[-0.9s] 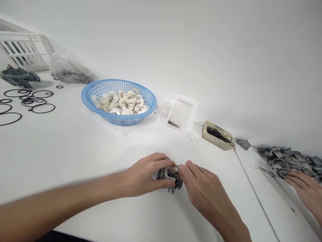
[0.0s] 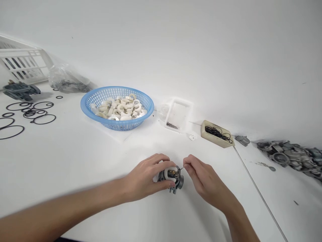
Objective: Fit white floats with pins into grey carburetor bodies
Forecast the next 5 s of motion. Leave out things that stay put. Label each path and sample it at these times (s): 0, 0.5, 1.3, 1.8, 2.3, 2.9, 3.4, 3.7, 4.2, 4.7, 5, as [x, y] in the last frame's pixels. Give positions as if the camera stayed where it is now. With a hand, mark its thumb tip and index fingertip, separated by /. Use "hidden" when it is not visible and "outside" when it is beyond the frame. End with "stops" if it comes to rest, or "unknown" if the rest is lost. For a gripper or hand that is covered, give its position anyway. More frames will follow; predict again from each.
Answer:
white plastic float: [171, 174] [171, 175] [160, 154] [162, 154] [163, 156] [165, 160] [166, 162] [165, 160] [166, 164] [165, 161] [165, 161]
thin metal hinge pin: [182, 168] [182, 171] [179, 169] [178, 169] [175, 172] [177, 172] [177, 172] [178, 168] [173, 169] [177, 168] [180, 167]
left hand: [174, 182]/[177, 168] [174, 182]/[181, 167] [161, 155]/[166, 144] [163, 156]/[169, 147] [164, 158]/[169, 147] [166, 163]/[170, 151] [169, 167]/[171, 155] stops
right hand: [186, 165]/[187, 173] [187, 163]/[188, 174] [185, 169]/[182, 175] [187, 170]/[180, 174] [183, 173]/[179, 175] [182, 173]/[181, 181] [182, 173]/[180, 180] [184, 167]/[180, 171] [179, 169]/[176, 176] [177, 171]/[174, 177] [184, 167]/[182, 171]

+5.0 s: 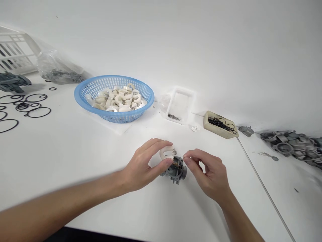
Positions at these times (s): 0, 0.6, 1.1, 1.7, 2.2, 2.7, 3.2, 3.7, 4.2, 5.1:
white plastic float: [167, 153] [168, 155] [168, 156] [174, 163] stops
left hand: [170, 157]/[173, 146] [171, 159]/[174, 147] [172, 160]/[175, 149] [175, 170]/[183, 158] [175, 170]/[183, 158] [177, 171]/[183, 158] [177, 173]/[182, 159] stops
right hand: [187, 158]/[184, 163] [185, 161]/[183, 166] [185, 162]/[181, 167] [188, 152]/[187, 156] [182, 157]/[182, 162] [187, 157]/[187, 163] [185, 156]/[184, 161] stops

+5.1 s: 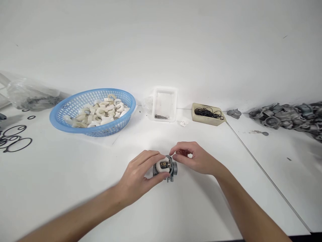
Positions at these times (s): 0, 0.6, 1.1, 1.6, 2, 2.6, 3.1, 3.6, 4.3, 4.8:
thin metal hinge pin: [170, 157] [170, 159] [170, 160] [171, 161] stops
right hand: [173, 156]/[171, 159] [174, 158]/[171, 161] [174, 159]/[171, 162] [174, 161]/[171, 163] [175, 172]/[173, 163] stops

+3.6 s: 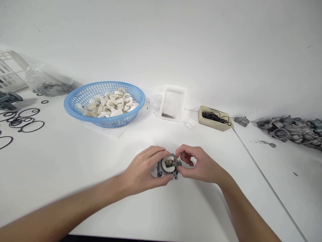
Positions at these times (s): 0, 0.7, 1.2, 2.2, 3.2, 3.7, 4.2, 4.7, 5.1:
right hand: [180, 170]/[178, 162] [180, 170]/[178, 163] [179, 171]/[178, 164] [179, 170]/[178, 163] [177, 159]/[176, 163] [177, 158]/[177, 163] [176, 158]/[176, 161] [177, 155]/[178, 159] [179, 153]/[181, 157]

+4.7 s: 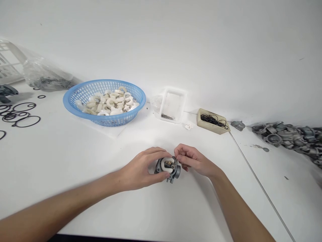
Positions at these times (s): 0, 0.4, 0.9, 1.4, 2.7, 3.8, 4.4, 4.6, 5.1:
right hand: [176, 155]/[177, 160] [178, 154]/[180, 158] [177, 155]/[178, 160] [177, 155]/[178, 160] [179, 151]/[176, 159] [177, 167]/[175, 161] [177, 170]/[175, 161] stops

